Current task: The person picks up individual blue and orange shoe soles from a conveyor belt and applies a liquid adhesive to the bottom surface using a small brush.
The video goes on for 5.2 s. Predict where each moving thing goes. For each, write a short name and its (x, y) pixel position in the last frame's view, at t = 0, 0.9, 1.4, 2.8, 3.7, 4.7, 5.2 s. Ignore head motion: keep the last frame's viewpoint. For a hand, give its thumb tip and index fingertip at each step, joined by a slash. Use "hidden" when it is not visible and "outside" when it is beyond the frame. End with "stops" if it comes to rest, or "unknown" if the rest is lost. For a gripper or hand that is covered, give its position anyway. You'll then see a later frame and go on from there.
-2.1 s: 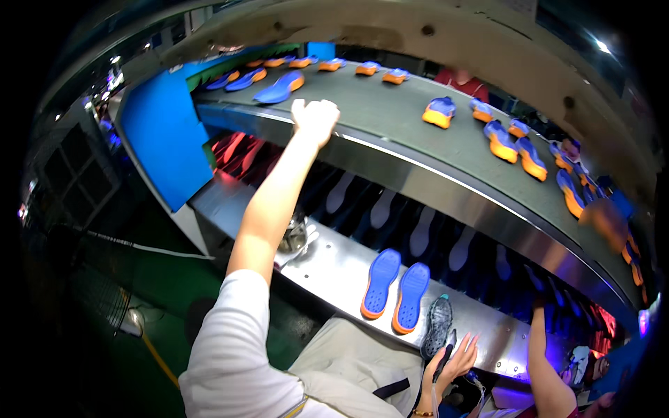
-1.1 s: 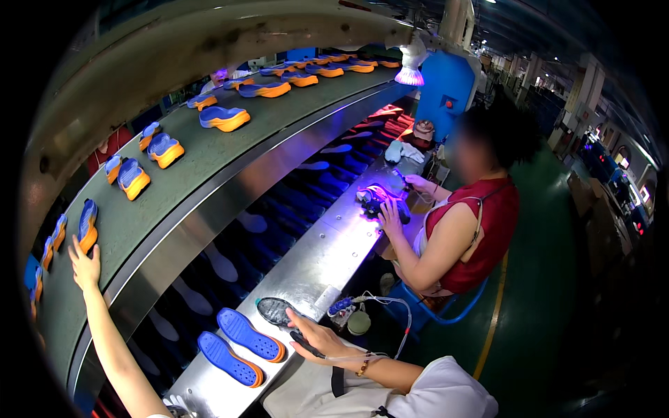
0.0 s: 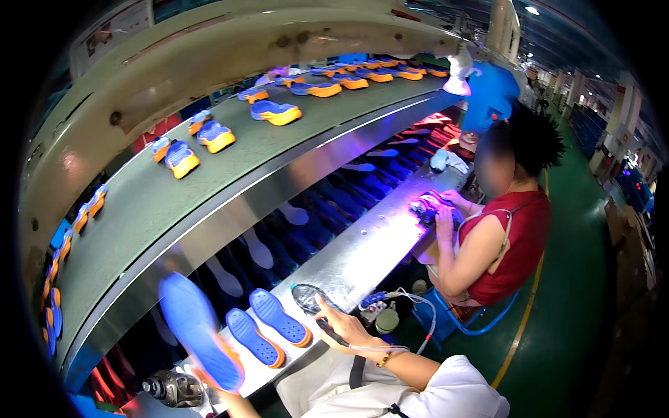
blue and orange shoe sole: (201, 332) (272, 355) (262, 357) (295, 333) (285, 338) (220, 342) (226, 334)
black glue brush with tube: (331, 332) hidden hidden (302, 287) (307, 329) (312, 337) (316, 330)
left hand: (192, 366)/(211, 340) (275, 371)/(282, 357) (264, 363)/(271, 351) (254, 333)/(297, 309) (243, 336)/(283, 312) (193, 363)/(222, 319) (191, 357)/(229, 312)
right hand: (320, 330)/(319, 294) (299, 362)/(274, 358) (315, 370)/(291, 366) (294, 292)/(289, 285) (300, 339)/(290, 333) (313, 348)/(300, 340) (320, 347)/(307, 340)

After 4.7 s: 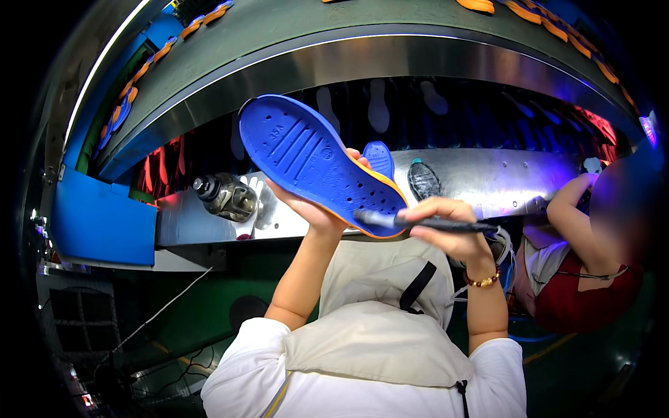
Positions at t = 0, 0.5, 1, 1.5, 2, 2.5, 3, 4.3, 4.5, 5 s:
blue and orange shoe sole: (319, 167) (330, 163) (359, 136) (415, 194) (399, 220) (384, 217) (377, 210) (339, 166) (352, 161) (359, 153)
black glue brush with tube: (423, 223) (433, 219) (421, 213) (430, 260) (435, 245) (448, 237) (432, 226) (414, 228) (402, 247) (421, 223)
left hand: (265, 177)/(338, 143) (267, 170)/(348, 141) (308, 170)/(371, 149) (369, 192)/(393, 199) (372, 209)/(392, 215) (345, 192)/(369, 205) (331, 170)/(386, 171) (284, 155)/(338, 134) (313, 183)/(355, 156) (315, 174)/(354, 147)
right hand: (415, 235)/(410, 218) (423, 239)/(417, 222) (417, 221)/(411, 209) (415, 272)/(405, 259) (426, 257)/(417, 247) (436, 253)/(426, 239) (424, 229)/(422, 217) (416, 235)/(409, 219) (398, 251)/(393, 234) (411, 243)/(405, 228)

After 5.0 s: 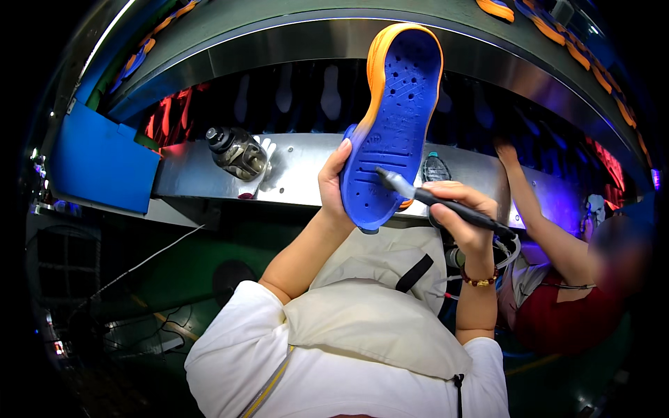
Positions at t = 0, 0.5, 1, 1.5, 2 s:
blue and orange shoe sole: (392, 127) (412, 158) (404, 221) (385, 208) (407, 188)
black glue brush with tube: (439, 203) (432, 246) (444, 262) (450, 233) (424, 218)
left hand: (347, 138)/(387, 122) (366, 142)/(403, 148) (395, 191)/(402, 206) (371, 186)/(379, 199) (375, 171)/(404, 177)
right hand: (426, 220)/(423, 205) (415, 260)/(409, 246) (439, 266)/(427, 256) (447, 243)/(442, 228) (421, 221)/(414, 210)

